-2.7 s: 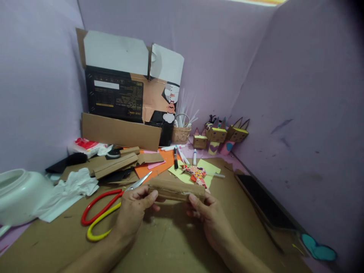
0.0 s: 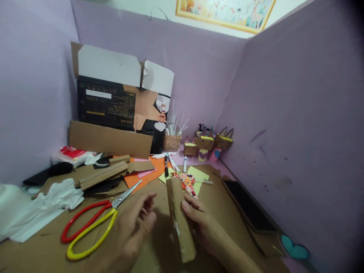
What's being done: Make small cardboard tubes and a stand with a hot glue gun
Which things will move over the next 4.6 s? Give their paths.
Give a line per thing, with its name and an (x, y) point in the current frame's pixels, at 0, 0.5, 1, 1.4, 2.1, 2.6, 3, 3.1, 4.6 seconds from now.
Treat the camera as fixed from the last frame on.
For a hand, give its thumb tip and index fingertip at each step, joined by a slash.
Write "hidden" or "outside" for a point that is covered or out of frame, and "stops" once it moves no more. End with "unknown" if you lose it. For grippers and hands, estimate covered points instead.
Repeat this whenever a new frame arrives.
folded brown cardboard tube: (181, 218) (165, 223) (164, 226) (173, 237) (169, 223) (156, 190) (163, 197) (163, 203) (165, 199)
left hand: (157, 210)/(156, 195) (134, 190)/(136, 189) (134, 194)/(139, 192) (134, 194)/(138, 192) (154, 229)/(157, 216) (145, 202)/(143, 197) (155, 211)/(152, 207) (158, 215)/(155, 211) (145, 206)/(144, 205)
right hand: (181, 204)/(171, 194) (166, 229)/(157, 214) (167, 231)/(157, 221) (171, 234)/(161, 220) (167, 218)/(165, 205) (177, 203)/(181, 186) (170, 209)/(172, 194) (170, 208)/(173, 195) (175, 203)/(176, 195)

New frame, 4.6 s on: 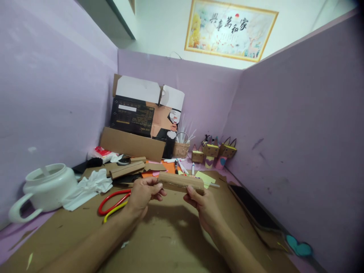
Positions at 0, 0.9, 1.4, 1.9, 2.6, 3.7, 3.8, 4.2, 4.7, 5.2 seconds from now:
folded brown cardboard tube: (180, 184) (174, 185) (177, 182) (176, 192) (175, 203) (165, 184) (170, 190) (182, 210) (178, 214) (178, 214)
left hand: (165, 185)/(164, 187) (170, 190)/(167, 186) (159, 173)/(162, 176) (164, 193)/(155, 200) (159, 209)/(150, 212) (171, 190)/(173, 184) (173, 194)/(177, 189) (184, 207)/(189, 211) (182, 201)/(185, 216) (181, 209)/(176, 221)
right hand: (188, 186)/(188, 184) (185, 189)/(183, 188) (188, 187)/(188, 189) (189, 187)/(189, 192) (186, 212)/(200, 220) (183, 191)/(180, 213) (190, 186)/(186, 196) (189, 199)/(184, 187) (185, 202)/(182, 193) (199, 182)/(189, 185)

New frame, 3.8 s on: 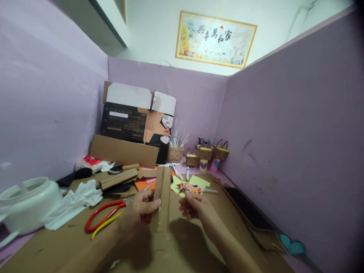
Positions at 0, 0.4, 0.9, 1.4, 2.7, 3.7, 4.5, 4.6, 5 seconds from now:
folded brown cardboard tube: (162, 199) (174, 219) (170, 224) (170, 224) (159, 222) (174, 188) (156, 188) (154, 186) (147, 178)
colorful patterned hot glue gun: (192, 190) (192, 190) (192, 190) (192, 190) (192, 190) (192, 190) (192, 190) (192, 190) (184, 192)
left hand: (164, 202)/(169, 196) (175, 216)/(182, 219) (174, 209)/(178, 225) (174, 217)/(169, 231) (166, 215)/(167, 221) (160, 189)/(151, 188) (146, 181)/(144, 185) unknown
right hand: (182, 192)/(179, 203) (180, 207)/(176, 194) (177, 211)/(175, 201) (191, 187)/(182, 192) (194, 190)/(188, 189) (192, 190)/(194, 193) (201, 186)/(190, 190) (198, 185)/(192, 188) (191, 200)/(200, 200)

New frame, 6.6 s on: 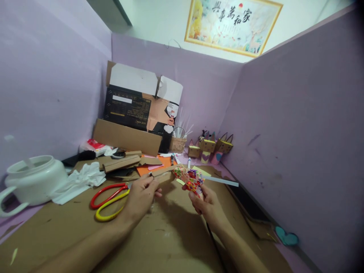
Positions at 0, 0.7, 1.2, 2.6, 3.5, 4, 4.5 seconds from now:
folded brown cardboard tube: (162, 177) (162, 178) (163, 177) (162, 173) (194, 185) (156, 219) (158, 248)
colorful patterned hot glue gun: (192, 181) (190, 183) (191, 181) (192, 184) (187, 189) stops
left hand: (160, 180)/(162, 192) (162, 181)/(164, 193) (162, 181)/(163, 192) (147, 170)/(147, 171) (153, 173)/(154, 181) (140, 164)/(143, 170) (144, 167)/(146, 173)
right hand: (188, 191)/(184, 189) (187, 194)/(186, 193) (187, 192)/(187, 192) (189, 185)/(191, 193) (192, 188)/(184, 183) (155, 234)/(150, 210) (161, 251)/(150, 232)

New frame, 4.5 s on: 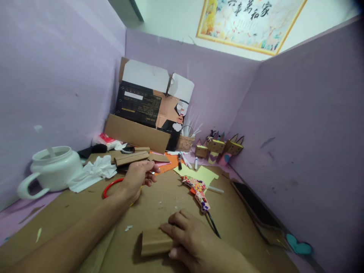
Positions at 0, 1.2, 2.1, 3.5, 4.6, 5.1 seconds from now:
folded brown cardboard tube: (168, 241) (178, 195) (179, 190) (170, 172) (182, 179) (190, 178)
left hand: (156, 163)/(157, 168) (179, 188)/(175, 194) (174, 181)/(171, 175) (162, 169)/(159, 165) (174, 177)/(170, 169) (173, 179)/(166, 172)
right hand: (171, 244)/(160, 225) (187, 189)/(178, 192) (193, 186)/(190, 176) (212, 182)/(211, 197) (191, 190)/(190, 186) (199, 182)/(198, 190)

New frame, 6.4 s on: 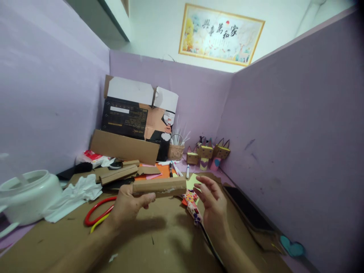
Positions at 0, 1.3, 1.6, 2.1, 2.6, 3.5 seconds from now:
folded brown cardboard tube: (160, 188) (166, 191) (165, 192) stops
left hand: (156, 194)/(154, 198) (166, 201)/(163, 199) (164, 199)/(161, 197) (167, 202)/(166, 200) (168, 206)/(169, 208) (165, 201)/(162, 200)
right hand: (200, 186)/(199, 178) (186, 204)/(189, 179) (208, 202)/(205, 212) (184, 202)/(184, 201) (176, 204)/(186, 177) (185, 203)/(185, 179)

